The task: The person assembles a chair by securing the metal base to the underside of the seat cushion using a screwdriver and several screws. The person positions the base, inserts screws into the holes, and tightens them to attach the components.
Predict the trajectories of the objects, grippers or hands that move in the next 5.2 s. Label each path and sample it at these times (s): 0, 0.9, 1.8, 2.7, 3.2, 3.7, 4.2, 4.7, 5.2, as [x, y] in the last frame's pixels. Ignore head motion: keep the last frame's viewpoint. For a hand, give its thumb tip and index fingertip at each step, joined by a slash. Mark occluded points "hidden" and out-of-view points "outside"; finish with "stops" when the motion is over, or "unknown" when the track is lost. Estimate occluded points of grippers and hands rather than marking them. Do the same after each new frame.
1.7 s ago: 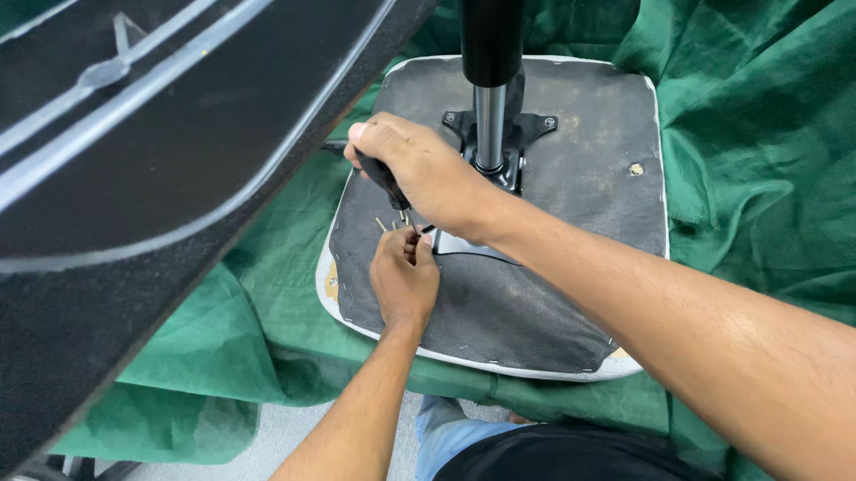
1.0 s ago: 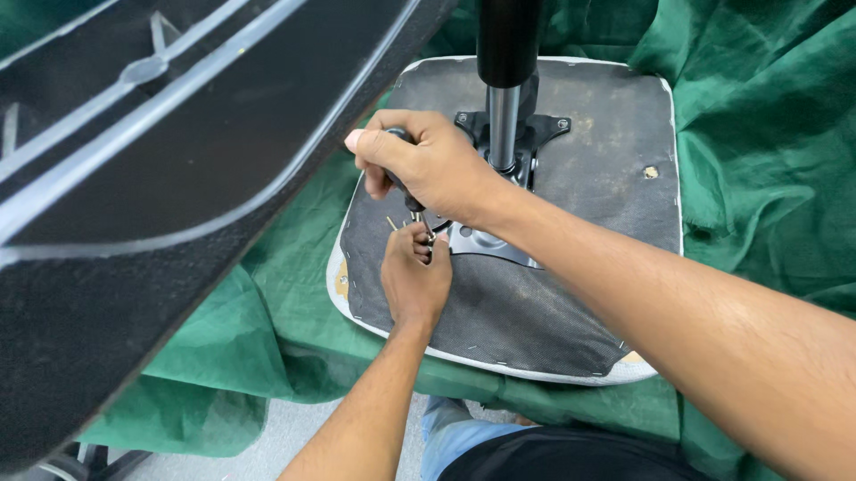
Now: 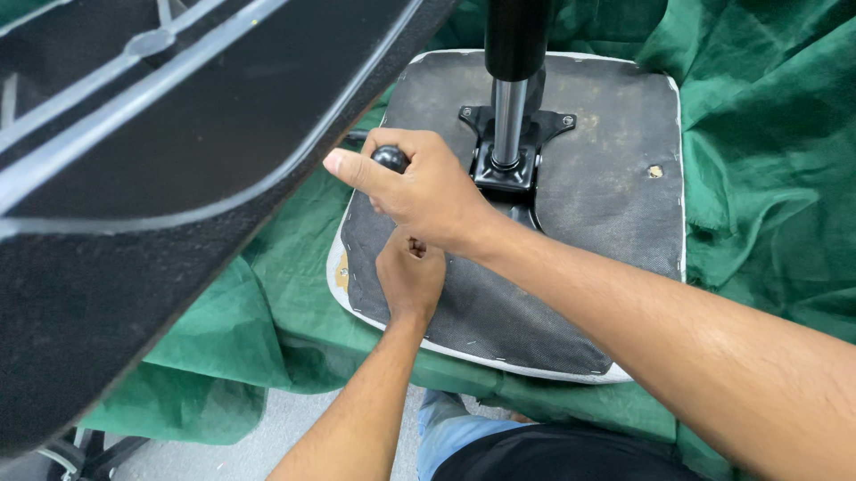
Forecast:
black-handled screwdriver: [393, 166] [402, 146] [408, 189] [398, 186] [396, 180] [381, 162] [407, 182] [419, 183] [394, 180]
right hand: [337, 165]/[372, 198] [360, 141]/[371, 148] [366, 138]/[389, 148] [361, 123]/[358, 155] [351, 158]/[378, 155] [329, 157]/[360, 191] [371, 120]/[391, 154] [370, 120]/[366, 143] [359, 104]/[355, 145]

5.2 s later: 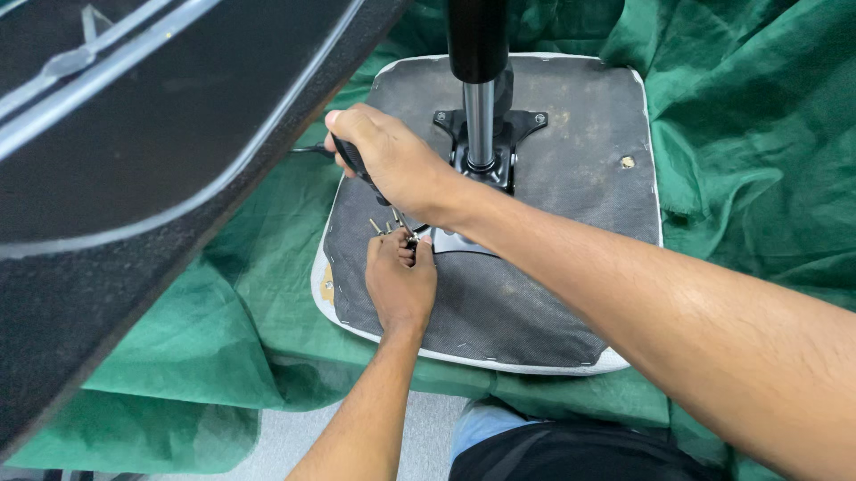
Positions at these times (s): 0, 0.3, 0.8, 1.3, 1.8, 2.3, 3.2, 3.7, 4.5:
black-handled screwdriver: [370, 183] [370, 196] [374, 159] [379, 175] [375, 184] [376, 187] [391, 178] [388, 171] [402, 156]
right hand: [330, 108]/[329, 150] [305, 147]/[337, 169] [329, 160]/[344, 166] [347, 91]/[345, 139] [316, 137]/[363, 152] [321, 129]/[327, 145] [348, 133]/[376, 130] [343, 92]/[360, 138] [367, 54]/[372, 95]

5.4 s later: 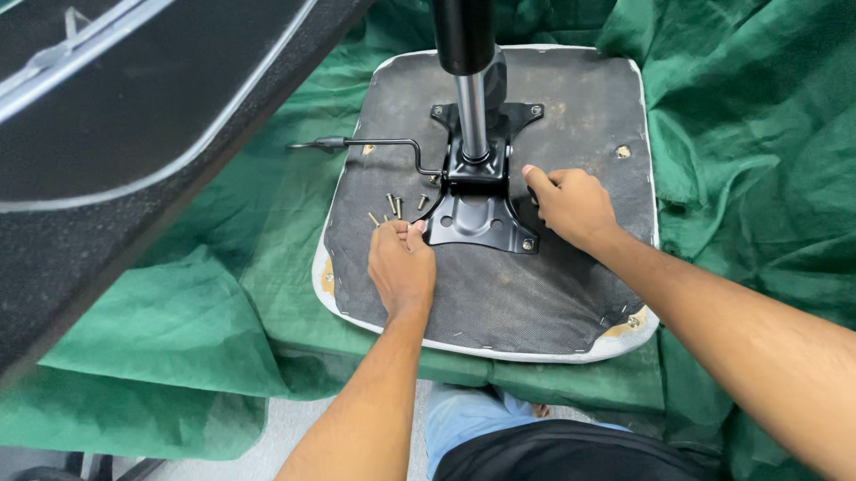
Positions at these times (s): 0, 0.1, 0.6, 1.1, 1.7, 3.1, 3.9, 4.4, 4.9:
right hand: [528, 172]/[540, 210] [528, 171]/[541, 209] [531, 167]/[539, 208] [529, 165]/[537, 204] [530, 167]/[538, 206] [527, 167]/[535, 206] [527, 170]/[535, 209] [527, 166]/[536, 208] [504, 212]/[524, 197]

